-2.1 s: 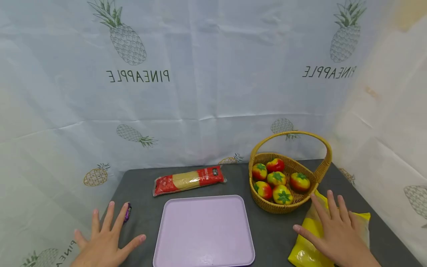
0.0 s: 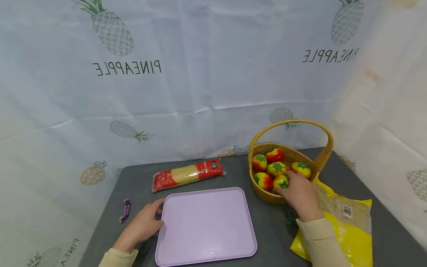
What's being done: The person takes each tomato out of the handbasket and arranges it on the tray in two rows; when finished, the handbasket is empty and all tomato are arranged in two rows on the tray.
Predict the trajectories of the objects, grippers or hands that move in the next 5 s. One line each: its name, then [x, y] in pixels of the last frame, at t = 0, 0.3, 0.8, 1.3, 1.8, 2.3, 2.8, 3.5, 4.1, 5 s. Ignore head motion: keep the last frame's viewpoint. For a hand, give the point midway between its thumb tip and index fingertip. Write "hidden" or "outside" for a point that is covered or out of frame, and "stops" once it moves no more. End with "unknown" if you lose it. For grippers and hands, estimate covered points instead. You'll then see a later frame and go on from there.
yellow-red tomato: [282, 183] [281, 183] [284, 182] [281, 178] [228, 182] [191, 198] [182, 204] stops
right hand: [281, 184] [282, 184] [284, 182] [279, 177] [224, 184] [185, 202] [176, 206] [174, 208] [174, 205] [178, 201]

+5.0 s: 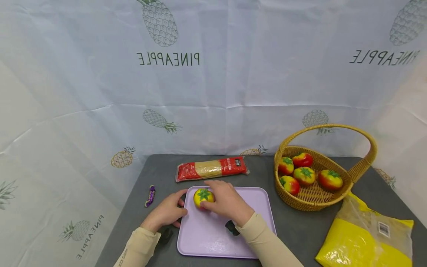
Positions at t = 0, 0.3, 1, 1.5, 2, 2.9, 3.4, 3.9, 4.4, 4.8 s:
yellow-red tomato: [330, 179] [330, 179] [330, 178] [331, 177] [327, 177] [326, 178] [325, 178] [327, 177] [309, 173] [264, 182]
right hand: [202, 195] [208, 192] [306, 181] [327, 175] [326, 176] [324, 177] [324, 178] [325, 179] [308, 175] [262, 186]

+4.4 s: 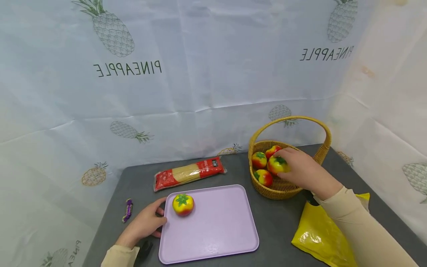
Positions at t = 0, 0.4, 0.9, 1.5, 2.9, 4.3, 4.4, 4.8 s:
yellow-red tomato: [278, 165] [239, 180] [214, 195] [210, 201] stops
right hand: [277, 167] [236, 183] [209, 200] [205, 205] [205, 206] [228, 191] [237, 185] [270, 161]

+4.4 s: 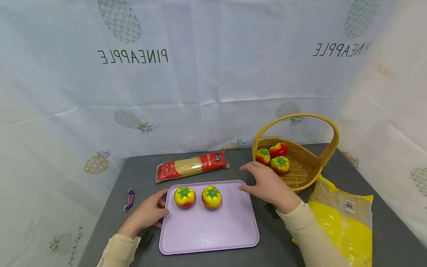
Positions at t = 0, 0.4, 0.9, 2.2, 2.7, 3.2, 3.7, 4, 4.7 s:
yellow-red tomato: [278, 150] [278, 150] [279, 150] [276, 149] [278, 148] [279, 152] [256, 172] [245, 184] [235, 194]
right hand: [241, 181] [275, 158] [282, 149] [278, 149] [280, 148] [281, 153] [261, 174] [248, 187] [237, 197]

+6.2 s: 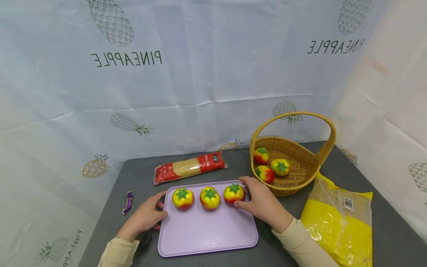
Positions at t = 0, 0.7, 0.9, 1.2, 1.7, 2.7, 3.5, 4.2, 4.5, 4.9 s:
yellow-red tomato: [280, 167] [280, 167] [280, 167] [280, 167] [281, 166] [281, 167] [265, 169] [197, 202] [181, 218] [177, 226]
right hand: [237, 194] [261, 179] [276, 171] [285, 168] [282, 168] [283, 168] [268, 169] [200, 204] [183, 222] [177, 231]

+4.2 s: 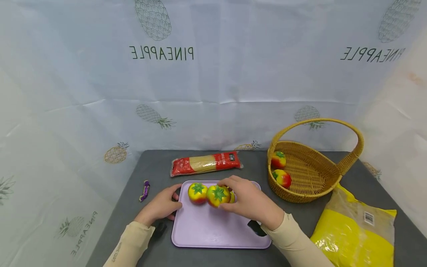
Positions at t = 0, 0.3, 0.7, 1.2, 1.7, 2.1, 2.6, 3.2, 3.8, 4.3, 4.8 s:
yellow-red tomato: [218, 196] [201, 210] [196, 218] [195, 220] stops
right hand: [218, 199] [201, 214] [194, 223] [193, 224] [193, 225] [193, 225] [194, 222] [195, 221] [218, 206] [276, 182] [281, 178]

